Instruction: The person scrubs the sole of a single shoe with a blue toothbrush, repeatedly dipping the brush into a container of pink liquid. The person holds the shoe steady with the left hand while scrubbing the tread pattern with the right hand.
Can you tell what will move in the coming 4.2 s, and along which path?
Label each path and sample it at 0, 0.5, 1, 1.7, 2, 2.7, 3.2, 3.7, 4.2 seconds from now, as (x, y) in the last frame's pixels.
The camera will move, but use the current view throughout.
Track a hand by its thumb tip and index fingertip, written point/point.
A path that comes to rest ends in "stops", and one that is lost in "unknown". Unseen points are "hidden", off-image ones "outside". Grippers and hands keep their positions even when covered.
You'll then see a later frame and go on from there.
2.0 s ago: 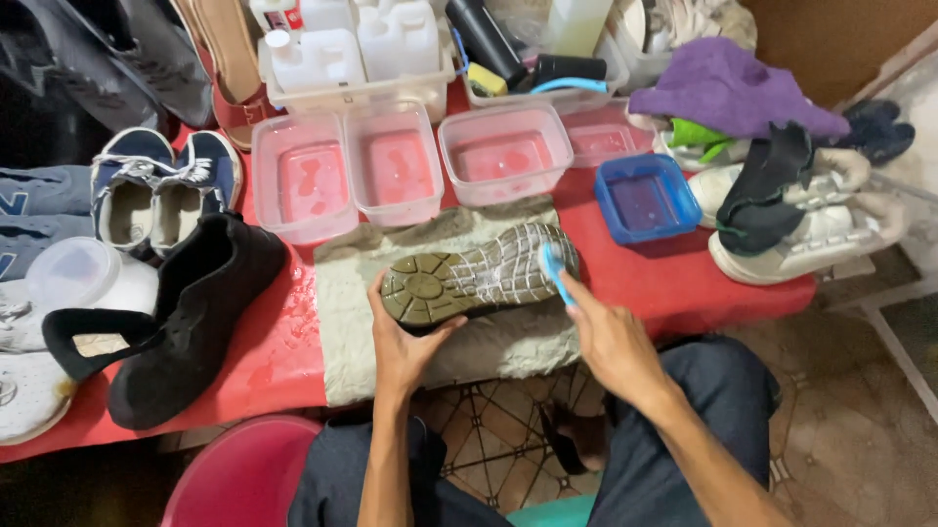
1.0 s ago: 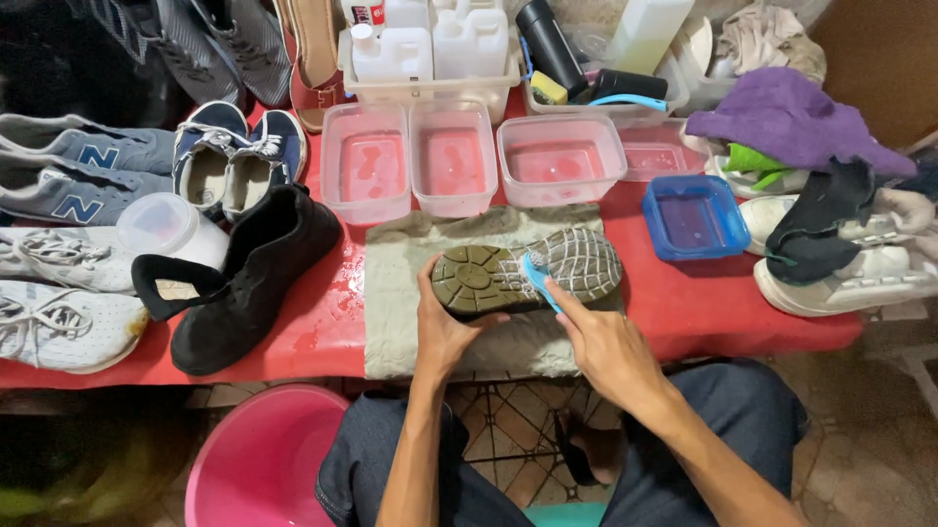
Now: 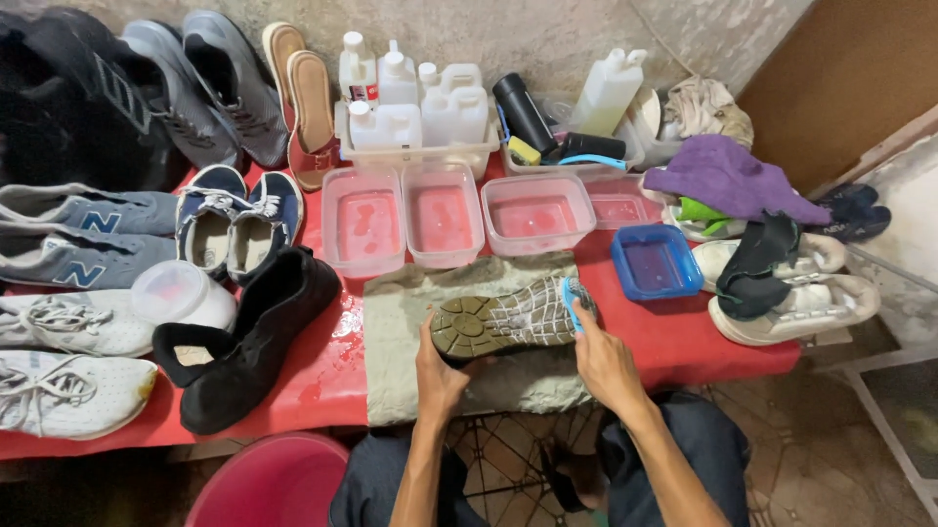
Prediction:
blue toothbrush: (572, 302) (561, 300) (526, 330) (568, 289) (580, 289) (601, 309) (598, 304) (536, 336) (587, 330)
left hand: (502, 359)/(439, 304) (506, 358)/(446, 303) (510, 362)/(454, 320) (502, 363)/(449, 329) (495, 362)/(446, 317) (507, 359)/(443, 308) stops
right hand: (581, 337)/(574, 303) (566, 331)/(557, 303) (552, 356)/(530, 338) (581, 319)/(571, 295) (590, 316)/(585, 288) (607, 334)/(603, 315) (604, 331)/(601, 307) (550, 373)/(542, 344) (589, 361)/(585, 333)

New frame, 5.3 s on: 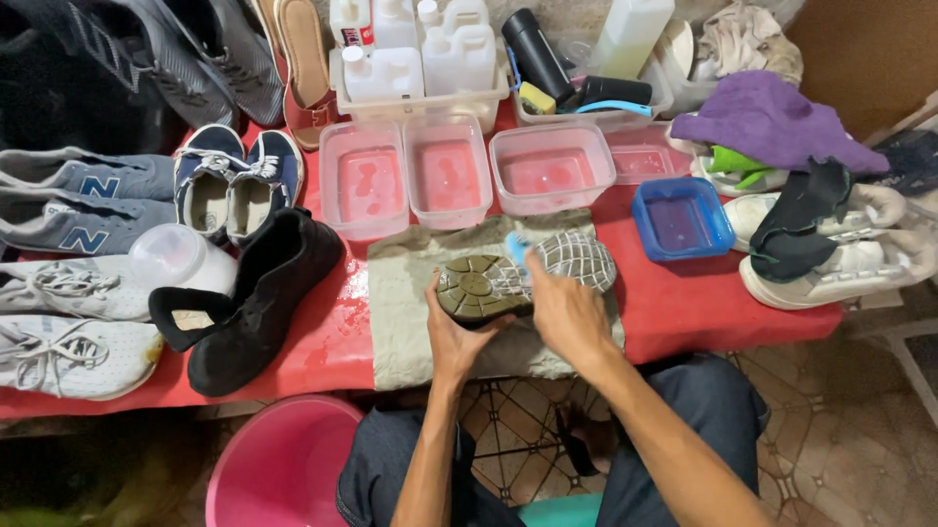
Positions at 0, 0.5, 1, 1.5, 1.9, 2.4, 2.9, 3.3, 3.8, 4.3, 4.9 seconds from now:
blue toothbrush: (519, 253) (460, 288) (462, 259) (463, 285) (499, 265) (480, 261) (486, 284) (531, 286) (544, 301) (540, 272) (519, 269)
right hand: (536, 288)/(522, 255) (501, 331)/(468, 294) (496, 300)/(469, 269) (503, 321)/(470, 287) (521, 305)/(506, 277) (492, 301)/(484, 271) (503, 331)/(492, 294) (541, 327)/(534, 294) (555, 342)/(553, 299) (560, 305)/(542, 280) (541, 300)/(523, 276)

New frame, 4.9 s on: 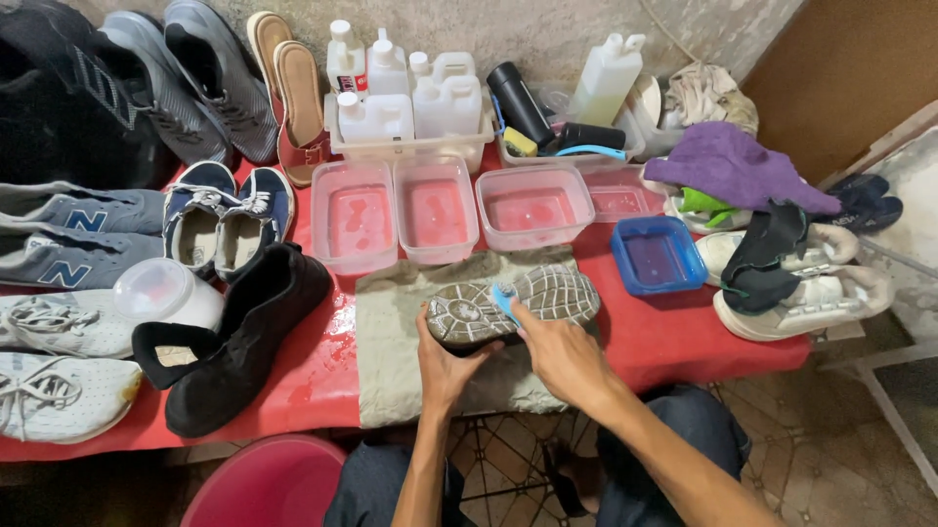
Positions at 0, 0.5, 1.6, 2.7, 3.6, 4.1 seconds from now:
blue toothbrush: (504, 302) (557, 270) (584, 287) (567, 320) (604, 295) (595, 280)
right hand: (526, 331)/(508, 308) (570, 301)/(557, 283) (596, 314)/(591, 286) (582, 353)/(574, 319) (613, 314)/(606, 299) (603, 305)/(599, 285)

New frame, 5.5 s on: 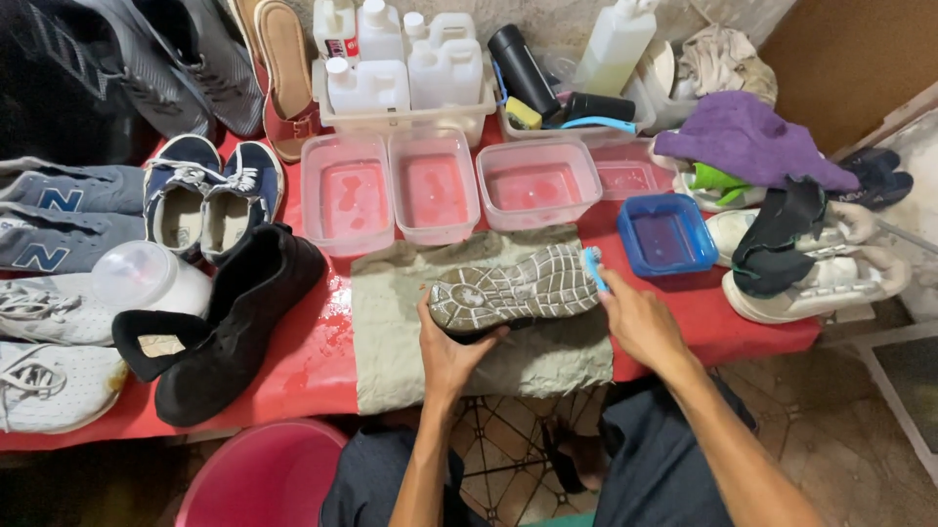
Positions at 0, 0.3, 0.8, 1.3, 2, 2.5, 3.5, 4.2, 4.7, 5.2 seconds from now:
blue toothbrush: (595, 269) (603, 272) (543, 301) (601, 292) (600, 287) (604, 262) (467, 267) (495, 225) (519, 183) (561, 168)
right hand: (605, 296)/(597, 275) (614, 297)/(605, 278) (565, 334)/(546, 306) (606, 323)/(599, 298) (610, 315)/(608, 286) (611, 284)/(607, 268) (490, 298)/(475, 274) (513, 256)/(503, 234) (533, 193)/(526, 197) (577, 190)/(565, 166)

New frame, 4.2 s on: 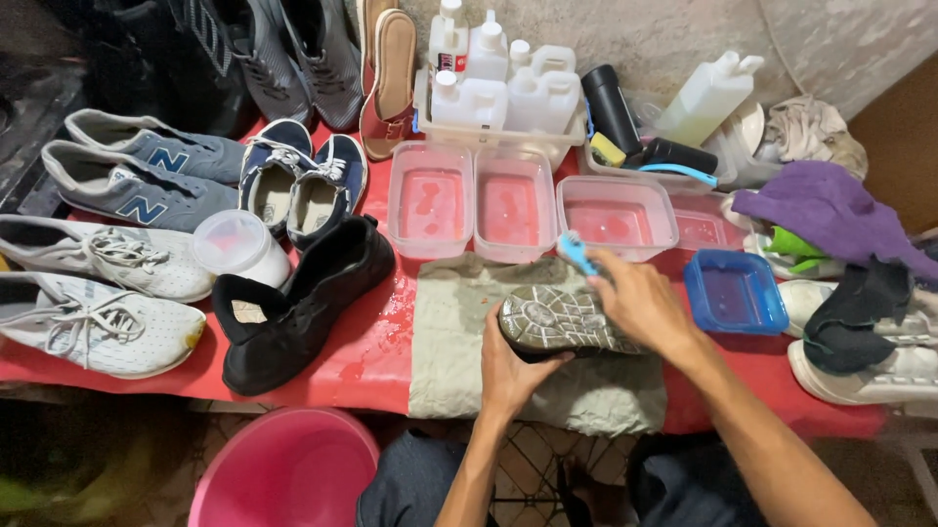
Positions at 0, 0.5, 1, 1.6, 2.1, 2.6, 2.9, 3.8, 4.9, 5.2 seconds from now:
black shoe with olive treaded sole: (572, 321) (585, 316) (587, 316) (584, 316) (586, 317) (585, 318) (587, 313) (585, 325) (592, 318) (590, 316)
blue toothbrush: (577, 256) (596, 219) (644, 212) (646, 235) (718, 216) (679, 217) (698, 198) (564, 320) (560, 312) (550, 295)
left hand: (575, 358)/(506, 299) (570, 350)/(506, 296) (569, 351)/(505, 297) (569, 352)/(504, 296) (572, 353)/(503, 297) (570, 355)/(504, 299) (569, 352)/(506, 295) (567, 364)/(520, 296) (572, 361)/(536, 288) (567, 358)/(532, 288)
right hand: (592, 290)/(583, 266) (610, 231)/(600, 234) (658, 236)/(648, 211) (648, 268)/(648, 234) (727, 236)/(725, 219) (708, 231)/(682, 219) (706, 229)/(702, 199) (594, 358)/(570, 331) (590, 360)/(561, 323) (576, 337)/(554, 312)

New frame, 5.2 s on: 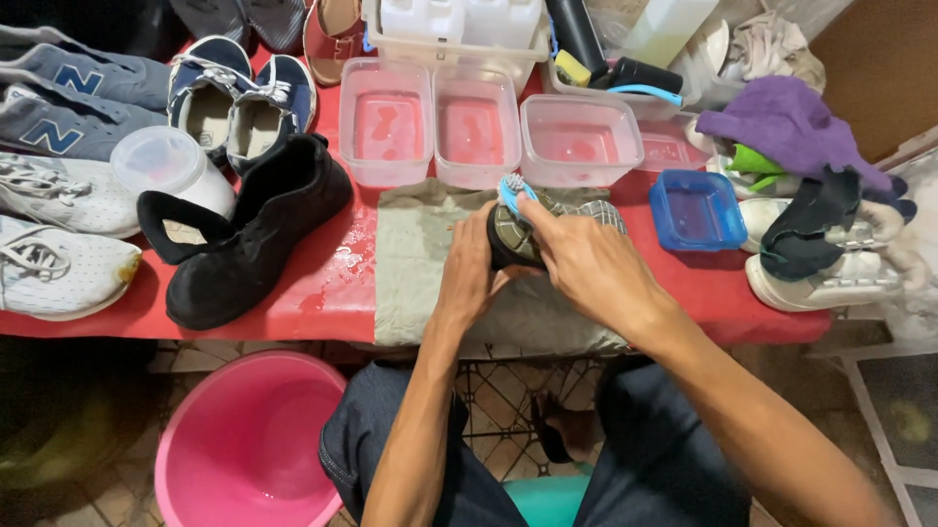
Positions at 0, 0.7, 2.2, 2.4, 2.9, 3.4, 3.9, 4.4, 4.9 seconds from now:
black shoe with olive treaded sole: (557, 225) (532, 231) (554, 212) (547, 217) (549, 220) (542, 225) (521, 231) (515, 232) (545, 212)
blue toothbrush: (514, 198) (510, 191) (502, 206) (518, 217) (532, 221) (531, 207) (503, 187) (502, 187) (503, 214)
left hand: (535, 272)/(497, 201) (533, 269)/(491, 199) (519, 257)/(477, 204) (527, 259)/(483, 200) (531, 259)/(483, 194) (528, 256)/(487, 198) (525, 254)/(486, 200) stops
right hand: (542, 239)/(519, 218) (534, 224)/(518, 208) (536, 237)/(493, 209) (559, 243)/(513, 224) (572, 255)/(527, 231) (564, 239)/(530, 211) (541, 210)/(503, 186) (538, 211)/(501, 191) (538, 239)/(501, 225)

